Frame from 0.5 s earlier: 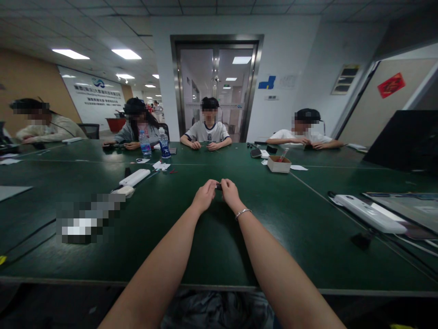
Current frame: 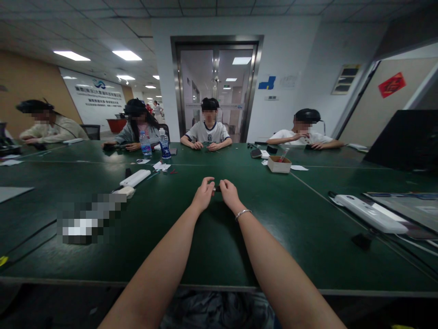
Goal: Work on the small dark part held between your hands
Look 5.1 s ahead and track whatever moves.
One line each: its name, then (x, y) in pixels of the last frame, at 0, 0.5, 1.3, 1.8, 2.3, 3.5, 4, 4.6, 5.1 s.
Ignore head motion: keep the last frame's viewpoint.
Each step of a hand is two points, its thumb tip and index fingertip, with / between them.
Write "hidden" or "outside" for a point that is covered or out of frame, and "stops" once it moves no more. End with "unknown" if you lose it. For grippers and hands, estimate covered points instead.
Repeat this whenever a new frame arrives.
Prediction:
left hand: (213, 185)/(215, 180) (213, 183)/(217, 183) (215, 186)/(218, 186) (217, 186)/(220, 187) (217, 188)/(219, 187) (213, 187)/(217, 185) stops
right hand: (221, 181)/(221, 189) (223, 181)/(223, 189) (222, 182)/(223, 190) (222, 183)/(223, 190) (221, 183)/(222, 191) (217, 185)/(219, 185) (217, 190)/(218, 185) (218, 186)/(217, 188) (215, 193)/(218, 184)

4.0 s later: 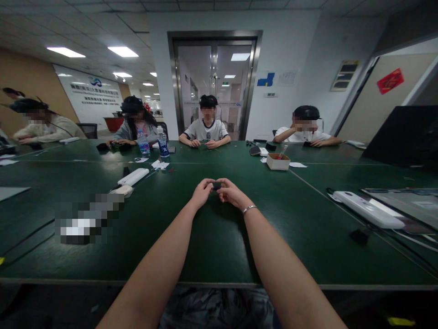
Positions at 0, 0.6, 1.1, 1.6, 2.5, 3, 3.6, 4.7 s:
right hand: (216, 187)/(217, 182) (216, 184)/(216, 185) (214, 190)/(216, 182) (215, 187)/(215, 185) (215, 185)/(215, 185) (216, 184)/(215, 184) (215, 187)/(214, 184) (212, 195)/(212, 184)

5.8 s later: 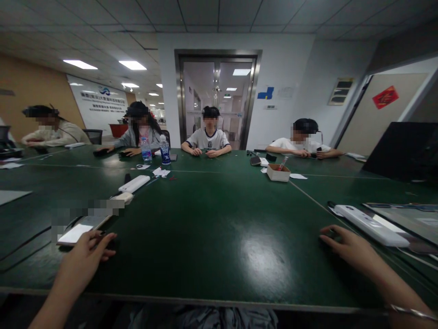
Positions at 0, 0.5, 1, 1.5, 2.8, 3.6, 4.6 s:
small black plastic part: (101, 239) (101, 243) (101, 248) stops
small black plastic part: (330, 239) (231, 206) (214, 198) (214, 196) (214, 196) (212, 198) (210, 195)
right hand: (319, 235)/(319, 233) (227, 213)/(226, 210) (210, 201)/(211, 200) (214, 200)/(214, 199) (214, 189)/(216, 194) (213, 194)/(214, 194) (212, 194)/(213, 191)

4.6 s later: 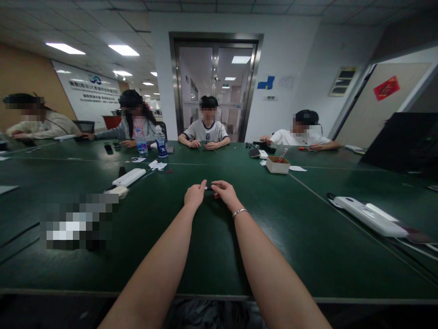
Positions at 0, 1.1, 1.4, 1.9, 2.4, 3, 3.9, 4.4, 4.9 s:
left hand: (206, 180)/(206, 194) (208, 181)/(207, 190) (207, 181)/(206, 192) (206, 181)/(204, 194) (209, 183)/(207, 191) (208, 185)/(208, 183) stops

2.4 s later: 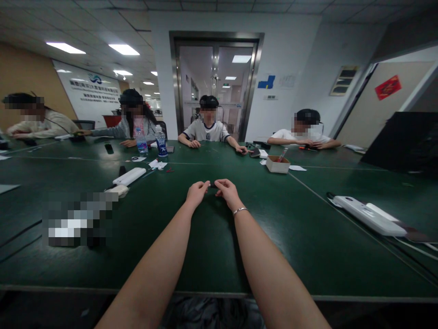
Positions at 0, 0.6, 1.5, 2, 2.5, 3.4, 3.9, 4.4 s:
left hand: (209, 182)/(207, 190) (208, 184)/(208, 182) stops

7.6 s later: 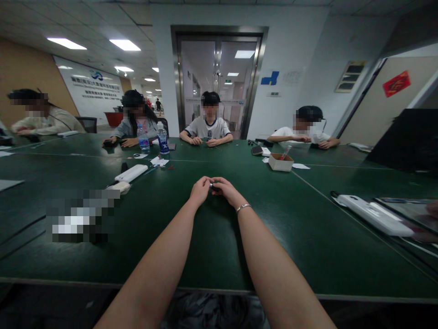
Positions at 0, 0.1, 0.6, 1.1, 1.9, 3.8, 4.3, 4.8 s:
small black plastic part: (99, 238) (99, 238) (99, 238) (99, 238) (99, 238) (101, 231) (194, 190) (212, 189)
small black plastic part: (214, 186) (214, 186) (213, 185) (213, 184) (215, 184) (311, 221) (310, 222) (324, 224)
left hand: (208, 181)/(213, 183) (208, 181)/(213, 183) (208, 181)/(213, 183) (210, 179)/(212, 184) (213, 180)/(210, 188) (111, 221)/(113, 223) (200, 194)/(202, 193) (217, 188)/(217, 185)
right hand: (212, 183)/(211, 181) (213, 181)/(211, 181) (213, 185)/(211, 182) (211, 190)/(210, 180) (212, 192)/(210, 179) (314, 220)/(307, 218) (312, 218)/(309, 219) (320, 220)/(320, 216)

